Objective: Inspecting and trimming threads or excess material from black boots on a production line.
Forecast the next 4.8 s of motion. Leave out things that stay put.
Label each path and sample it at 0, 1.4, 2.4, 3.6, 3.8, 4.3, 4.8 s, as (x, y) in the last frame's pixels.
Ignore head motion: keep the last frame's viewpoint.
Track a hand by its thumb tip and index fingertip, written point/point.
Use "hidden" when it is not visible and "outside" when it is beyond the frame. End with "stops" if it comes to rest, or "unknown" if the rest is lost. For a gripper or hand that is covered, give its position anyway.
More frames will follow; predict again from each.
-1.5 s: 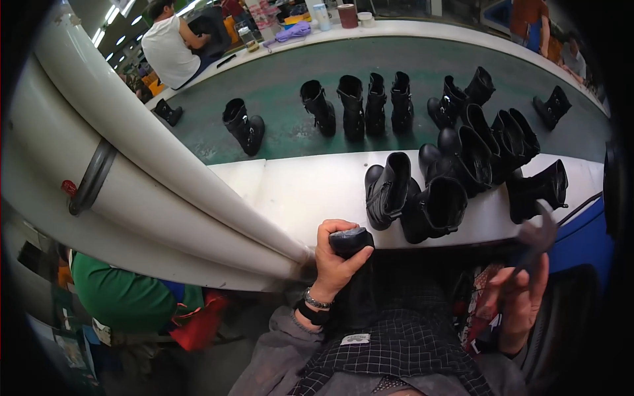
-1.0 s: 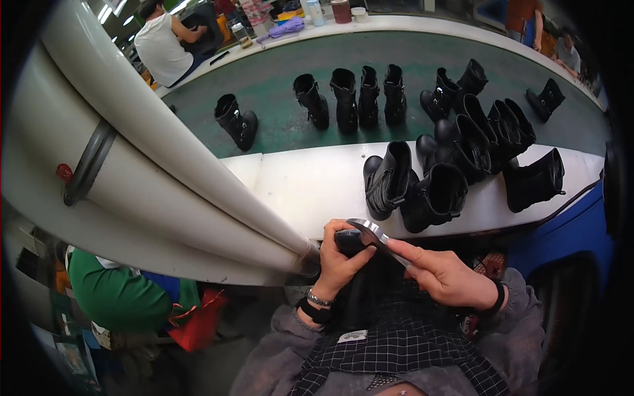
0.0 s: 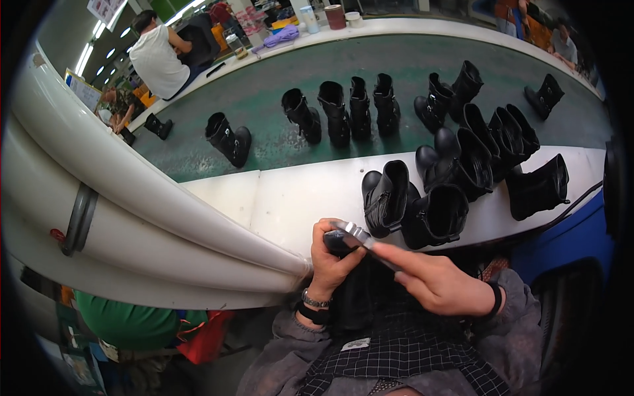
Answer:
metal lasting pliers: (365, 243) (390, 227) (394, 205) (423, 204) (425, 209) (427, 205) (503, 235)
black buckled boot: (349, 272) (384, 252) (405, 250) (414, 251) (412, 255) (410, 256) (388, 246)
left hand: (364, 248)/(341, 226) (397, 232)/(372, 218) (414, 229)/(394, 214) (421, 231)/(404, 215) (421, 233)/(402, 217) (421, 233)/(397, 217) (379, 202)/(358, 195)
right hand: (412, 277)/(386, 242) (439, 255)/(401, 211) (453, 243)/(415, 200) (470, 233)/(443, 196) (471, 234)/(445, 198) (478, 234)/(454, 204) (530, 261)/(516, 231)

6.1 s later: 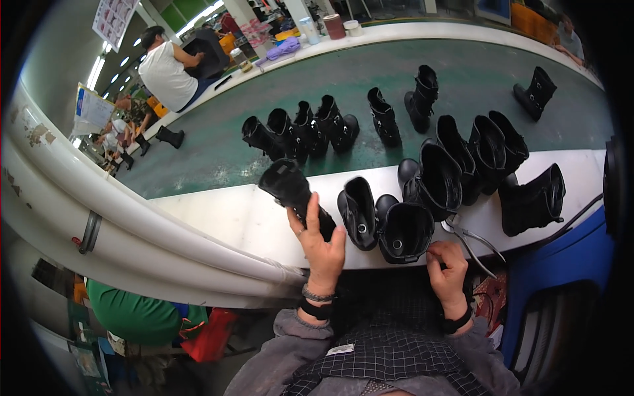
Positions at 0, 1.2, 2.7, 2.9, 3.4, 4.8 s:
black buckled boot: (297, 198) (231, 156) (224, 146) stops
black buckled boot: (262, 138) (262, 138) (253, 143) (250, 146) (244, 140) (263, 141)
black buckled boot: (285, 134) (285, 134) (285, 134) (285, 134) (285, 134) (269, 140)
left hand: (340, 226)/(313, 194) (269, 164)/(247, 159) (244, 172)/(249, 161) (238, 170)/(244, 158) (232, 159)/(237, 151) (277, 159)/(272, 161)
right hand: (432, 256)/(432, 251) (443, 250)/(455, 235) (448, 244)/(455, 229) (448, 244)/(455, 229) (448, 241)/(453, 225) (440, 248)/(447, 231)

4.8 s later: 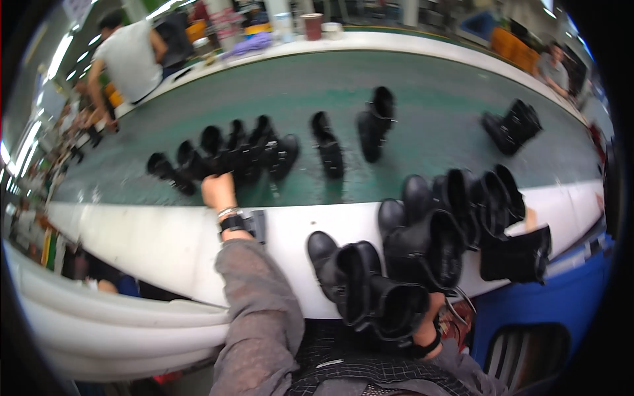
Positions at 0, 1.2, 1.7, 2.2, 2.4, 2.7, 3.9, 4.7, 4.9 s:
black buckled boot: (218, 153) (182, 144) (210, 254) (257, 259) (260, 255) (324, 238) (331, 241) stops
black buckled boot: (241, 148) (241, 148) (241, 148) (241, 148) (241, 148) (241, 148) (221, 164) (221, 158) (218, 162)
left hand: (226, 176)/(220, 176) (185, 154)/(193, 146) (214, 240)/(215, 227) (278, 257)/(261, 245) (285, 257)/(264, 242) (317, 255)/(297, 229) (222, 161)/(234, 160) (211, 179)/(225, 161) (210, 182)/(223, 166)
right hand: (403, 291)/(412, 275) (406, 283)/(414, 266) (413, 287)/(414, 285) (410, 284)/(413, 283) (407, 282)/(412, 282) (407, 282)/(415, 266) (408, 292)/(420, 275) (410, 282)/(422, 268) (411, 282)/(424, 268)

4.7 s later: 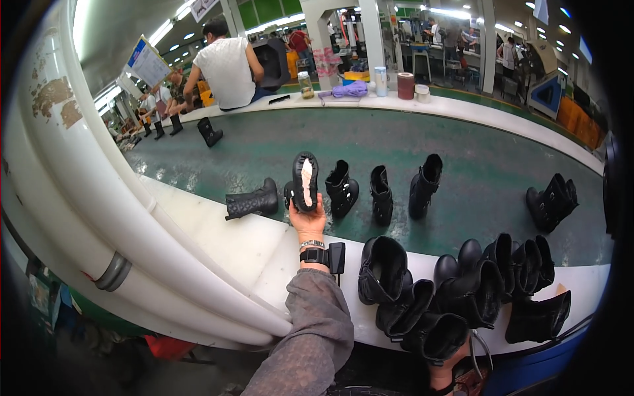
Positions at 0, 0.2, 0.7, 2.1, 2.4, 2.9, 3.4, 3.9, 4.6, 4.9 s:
black buckled boot: (304, 183) (300, 186) (303, 195) (344, 227) (346, 351) (312, 343) (291, 185) (308, 176) stops
black buckled boot: (341, 189) (341, 189) (341, 189) (341, 189) (341, 189) (341, 189) (341, 189) (331, 186) (327, 187) (320, 182)
left hand: (288, 199)/(305, 188) (286, 202)/(302, 191) (291, 204)/(307, 200) (356, 214)/(340, 187) (378, 258)/(329, 259) (351, 229)/(298, 233) (298, 188)/(282, 189) (322, 202)/(308, 202) (335, 192)/(321, 192) (310, 184)/(324, 181)

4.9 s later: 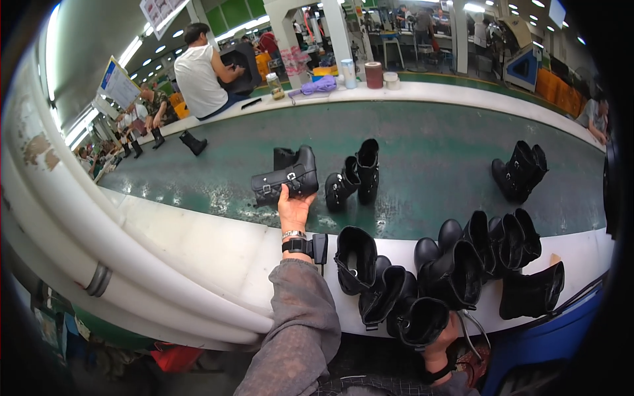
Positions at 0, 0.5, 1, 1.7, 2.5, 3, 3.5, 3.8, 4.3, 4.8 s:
black buckled boot: (286, 180) (277, 224) (297, 287) (267, 219) (280, 193) (243, 210) stops
black buckled boot: (342, 184) (342, 184) (342, 184) (342, 184) (342, 184) (306, 191) (292, 201) (295, 217) (288, 210) (293, 204)
left hand: (282, 183)/(296, 179) (315, 213)/(293, 187) (340, 247)/(294, 241) (304, 216)/(280, 207) (306, 201)/(308, 203) (297, 188)/(306, 186) (289, 212)/(291, 189) (285, 228)/(285, 218) (274, 217)/(283, 207) (275, 214)/(286, 206)

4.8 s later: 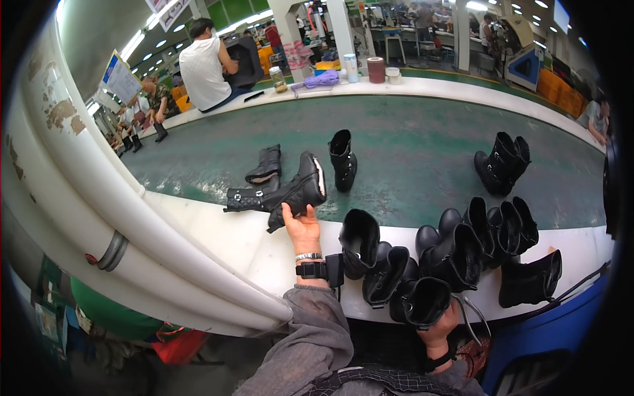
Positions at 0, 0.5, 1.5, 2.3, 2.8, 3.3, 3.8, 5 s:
black buckled boot: (359, 243) (359, 243) (359, 243) (359, 243) (359, 243) (359, 243) (359, 243) (343, 201)
black buckled boot: (299, 190) (285, 179) (277, 185) stops
black buckled boot: (343, 160) (343, 160) (343, 159) (332, 179) (307, 178) (303, 170) (306, 181) (311, 185)
black buckled boot: (385, 274) (385, 274) (385, 274) (385, 274) (385, 274) (385, 274) (385, 274) (363, 220)
black buckled boot: (420, 300) (420, 300) (420, 300) (420, 300) (420, 300) (420, 300) (420, 300) (393, 236)
left hand: (279, 202)/(290, 195) (291, 181)/(285, 185) (324, 167)/(318, 161) (322, 178)/(328, 180) (289, 179)/(313, 178) (290, 169)/(294, 165) (314, 187)/(298, 181) (387, 261)/(367, 219)
right hand: (413, 309)/(431, 295) (419, 310)/(430, 299) (424, 309)/(426, 306) (421, 308)/(426, 305) (420, 304)/(434, 292) (423, 306)/(433, 298) (423, 304)/(432, 299) (382, 291)/(403, 255)

